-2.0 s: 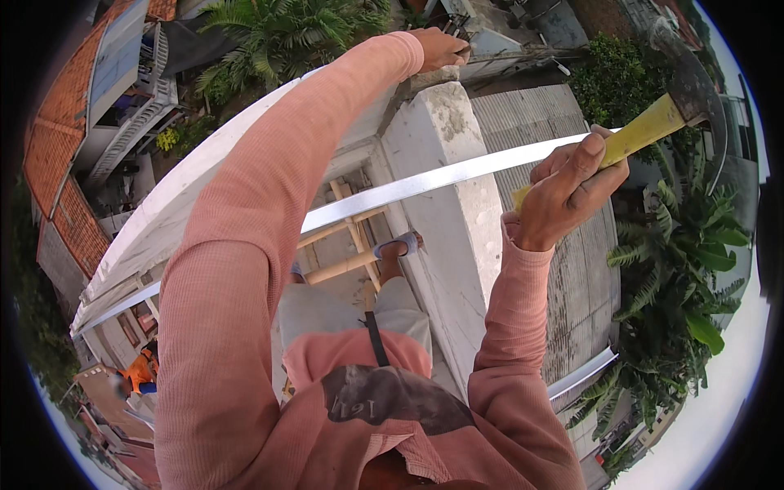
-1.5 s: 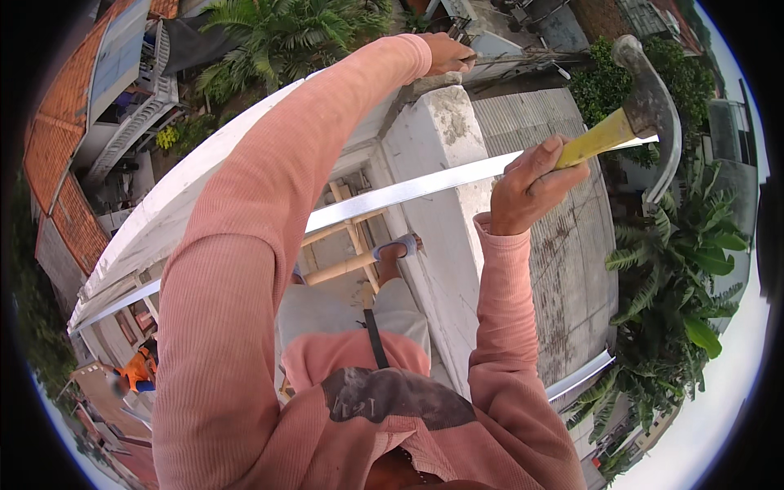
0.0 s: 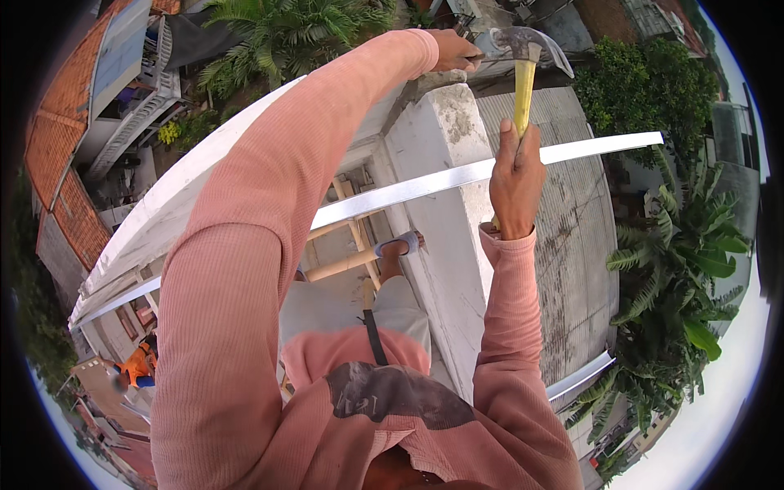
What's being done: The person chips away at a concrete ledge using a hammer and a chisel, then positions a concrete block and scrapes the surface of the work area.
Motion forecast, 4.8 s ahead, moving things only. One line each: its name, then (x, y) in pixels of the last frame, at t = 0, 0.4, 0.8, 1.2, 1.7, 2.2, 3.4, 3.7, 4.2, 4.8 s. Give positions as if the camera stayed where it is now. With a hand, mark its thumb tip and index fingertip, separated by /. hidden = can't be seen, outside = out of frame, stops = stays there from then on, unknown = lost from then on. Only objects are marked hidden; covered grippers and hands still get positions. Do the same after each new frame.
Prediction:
yellow-handled claw hammer: (522, 108) (513, 106) (515, 117) (531, 124) (508, 110) (522, 106) (640, 90) (574, 68) (586, 94) (591, 223)
thin steel rod chisel: (473, 58) (475, 59) (479, 59) (483, 61) (477, 61) (459, 44) (481, 35) (483, 35) (444, 46) (407, 59)
left hand: (472, 72)/(468, 69) (474, 68)/(469, 65) (478, 69)/(470, 65) (475, 73)/(472, 68) (474, 70)/(474, 65) (455, 62)/(452, 58) (484, 46)/(476, 43) (488, 48)/(480, 45) (435, 72)/(423, 66) (442, 85)/(449, 79)
right hand: (505, 126)/(515, 135) (501, 123)/(510, 135) (513, 132)/(518, 143) (515, 133)/(521, 145) (504, 126)/(513, 138) (508, 122)/(513, 139) (597, 101)/(584, 117) (555, 83)/(560, 104) (564, 106)/(559, 127) (576, 232)/(556, 243)

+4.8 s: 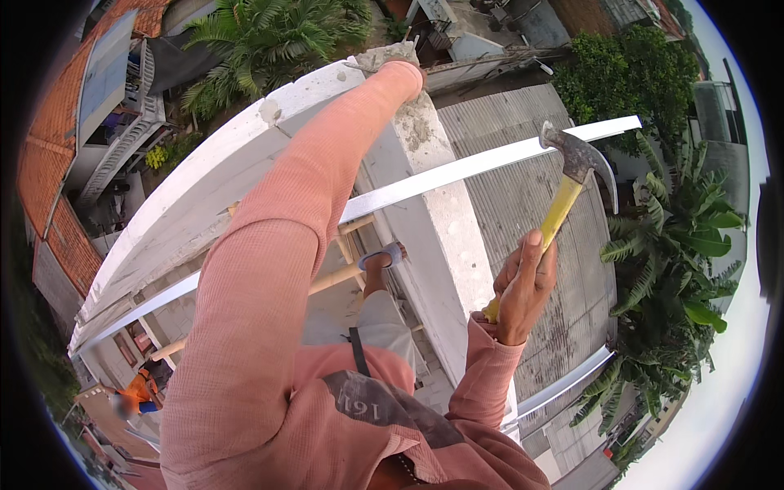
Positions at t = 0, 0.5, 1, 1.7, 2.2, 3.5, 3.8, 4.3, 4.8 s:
yellow-handled claw hammer: (554, 217) (524, 229) (511, 255) (503, 271) (458, 287) (501, 171) (477, 140) (495, 184) (464, 170)
thin steel rod chisel: (358, 67) (377, 52) (405, 33) (286, 82) (299, 82) (405, 60) (394, 69) (433, 90) (429, 85)
left hand: (395, 90)/(403, 83) (358, 99)/(367, 89) (414, 33)/(422, 42) (293, 72)/(310, 74) (300, 83)/(310, 78) (404, 70)/(399, 59) (398, 79)/(392, 69) (422, 99)/(423, 86) (416, 91)/(410, 80)
right hand: (537, 229)/(518, 242) (511, 234)/(493, 248) (503, 252)/(488, 271) (492, 273)/(484, 295) (451, 290)/(445, 310) (456, 179)/(460, 174) (449, 160)/(449, 166) (463, 189)/(447, 195) (441, 180)/(434, 186)

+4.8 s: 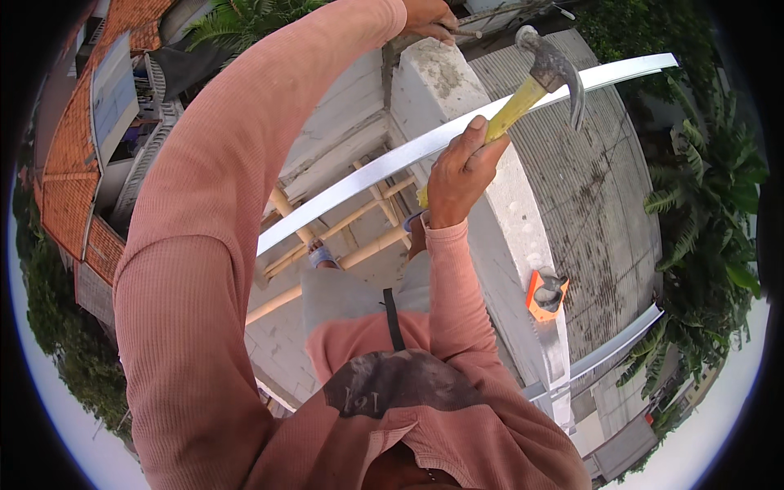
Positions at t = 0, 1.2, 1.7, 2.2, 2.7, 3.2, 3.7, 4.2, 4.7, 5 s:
yellow-handled claw hammer: (508, 114) (507, 79) (534, 92) (510, 67) (584, 91) (557, 75) (575, 202) (550, 221) (533, 219) (530, 221)
thin steel rod chisel: (456, 32) (442, 26) (451, 22) (445, 22) (446, 22) (420, 28) (247, 83) (249, 62) (287, 53) (289, 52)
left hand: (443, 40)/(435, 30) (441, 38)/(439, 25) (450, 39)/(446, 24) (445, 35)/(443, 22) (446, 34)/(444, 20) (419, 27)/(408, 20) (183, 93)/(213, 71) (259, 56)/(251, 56) (308, 36)/(297, 42) (302, 43)/(291, 50)
right hand: (485, 126)/(478, 134) (483, 90)/(478, 112) (509, 96)/(503, 110) (490, 82)/(493, 105) (535, 79)/(520, 100) (540, 79)/(528, 103) (561, 177)/(543, 188) (539, 208)/(543, 205) (527, 207)/(532, 199) (523, 209)/(531, 203)

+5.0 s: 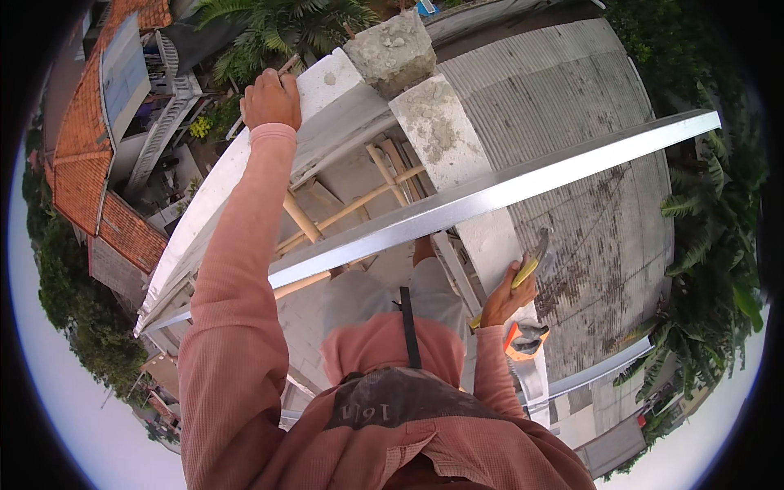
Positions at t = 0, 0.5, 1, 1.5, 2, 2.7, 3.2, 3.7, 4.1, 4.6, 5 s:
yellow-handled claw hammer: (521, 276) (506, 279) (507, 282) (522, 280) (531, 276) (540, 268) (538, 266) (541, 110) (492, 96) (508, 90) (507, 93)
thin steel rod chisel: (272, 86) (261, 84) (249, 97) (281, 74) hidden hidden (236, 120) (266, 65) (249, 73) (226, 101) (482, 23)
left hand: (284, 76)/(276, 81) (267, 87)/(260, 94) (264, 89)/(255, 96) (284, 79)/(272, 83) (284, 75)/(276, 82) (292, 60)/(284, 67) (287, 65)/(275, 67) (274, 69)/(266, 66) (258, 74)/(251, 69) (226, 92)/(216, 67) (494, 23)/(487, 15)
right hand: (514, 264)/(526, 254) (491, 273)/(511, 272) (491, 276)/(507, 270) (517, 263)/(523, 256) (527, 260)/(523, 259) (534, 254)/(536, 253) (533, 254)/(532, 254) (531, 114)/(530, 123) (483, 103)/(486, 112) (498, 92)/(499, 104) (499, 93)/(497, 103)

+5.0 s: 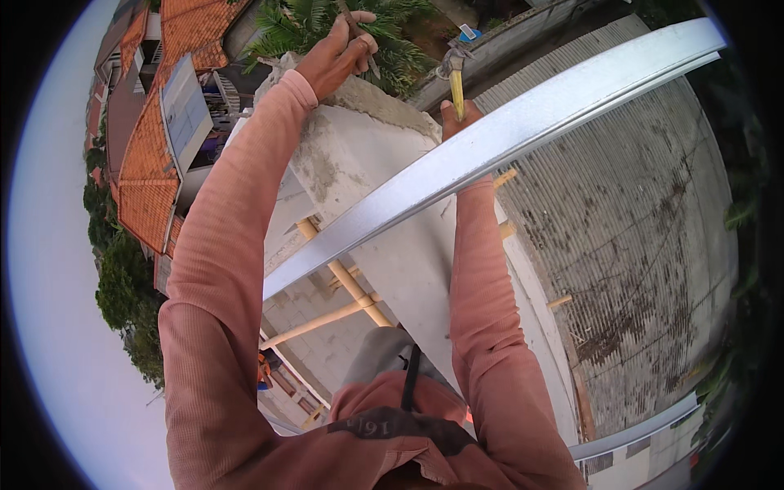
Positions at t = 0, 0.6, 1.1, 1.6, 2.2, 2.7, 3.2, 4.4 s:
yellow-handled claw hammer: (458, 100) (483, 91) (520, 88) (531, 81) (540, 79) (494, 85) (500, 86) (527, 87)
thin steel rod chisel: (356, 32) (383, 57) (407, 65) (414, 68) (413, 72) stops
left hand: (361, 27)/(369, 20) (384, 70)/(386, 52) (399, 78)/(396, 74) (405, 81)/(402, 76) (404, 83)/(402, 77) (401, 87)/(400, 82) (399, 88)/(398, 84) (395, 86)/(391, 86)
right hand: (444, 103)/(451, 116) (491, 95)/(481, 107) (511, 103)/(517, 104) (527, 83)/(527, 90) (527, 73)/(516, 75) (503, 84)/(499, 91) (508, 83)/(501, 86) (514, 79)/(507, 83)

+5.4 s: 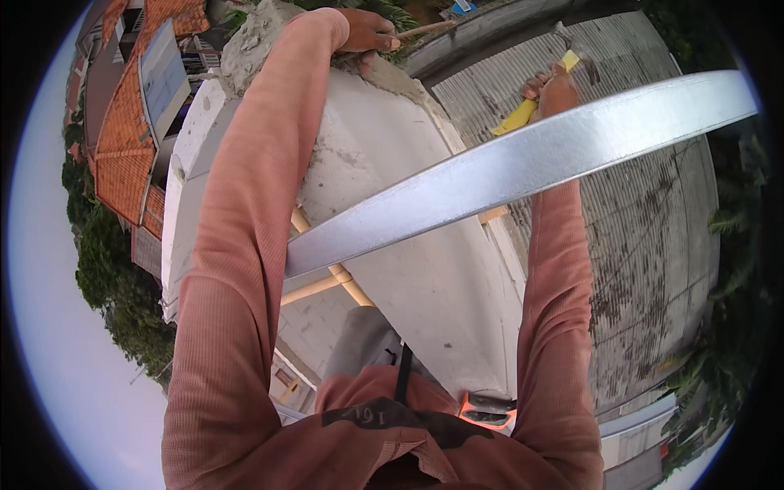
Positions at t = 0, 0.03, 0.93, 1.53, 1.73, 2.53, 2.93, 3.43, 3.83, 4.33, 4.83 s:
yellow-handled claw hammer: (554, 77) (531, 63) (553, 59) (499, 48) (550, 67) (504, 29) (517, 43) (544, 41) (459, 61) (495, 106) (424, 208)
thin steel rod chisel: (409, 33) (409, 35) (409, 25) (404, 20) (411, 23) (401, 20) (407, 23) (405, 20) (402, 19) (388, 16) (374, 13)
left hand: (396, 45)/(379, 51) (399, 45)/(381, 51) (392, 39)/(378, 49) (388, 37)/(374, 46) (393, 36)/(377, 45) (391, 40)/(387, 46) (389, 42)/(380, 53) (387, 44)/(378, 56) (387, 47)/(372, 57) (397, 39)/(380, 46) (370, 36)/(355, 41)
right hand: (571, 70)/(559, 64) (554, 69)/(543, 65) (547, 53)/(531, 52) (499, 42)/(486, 48) (532, 41)/(518, 43) (496, 28)/(483, 29) (506, 29)/(490, 29) (533, 27)/(518, 29) (460, 49)/(450, 61) (487, 102)/(485, 106) (412, 200)/(429, 190)

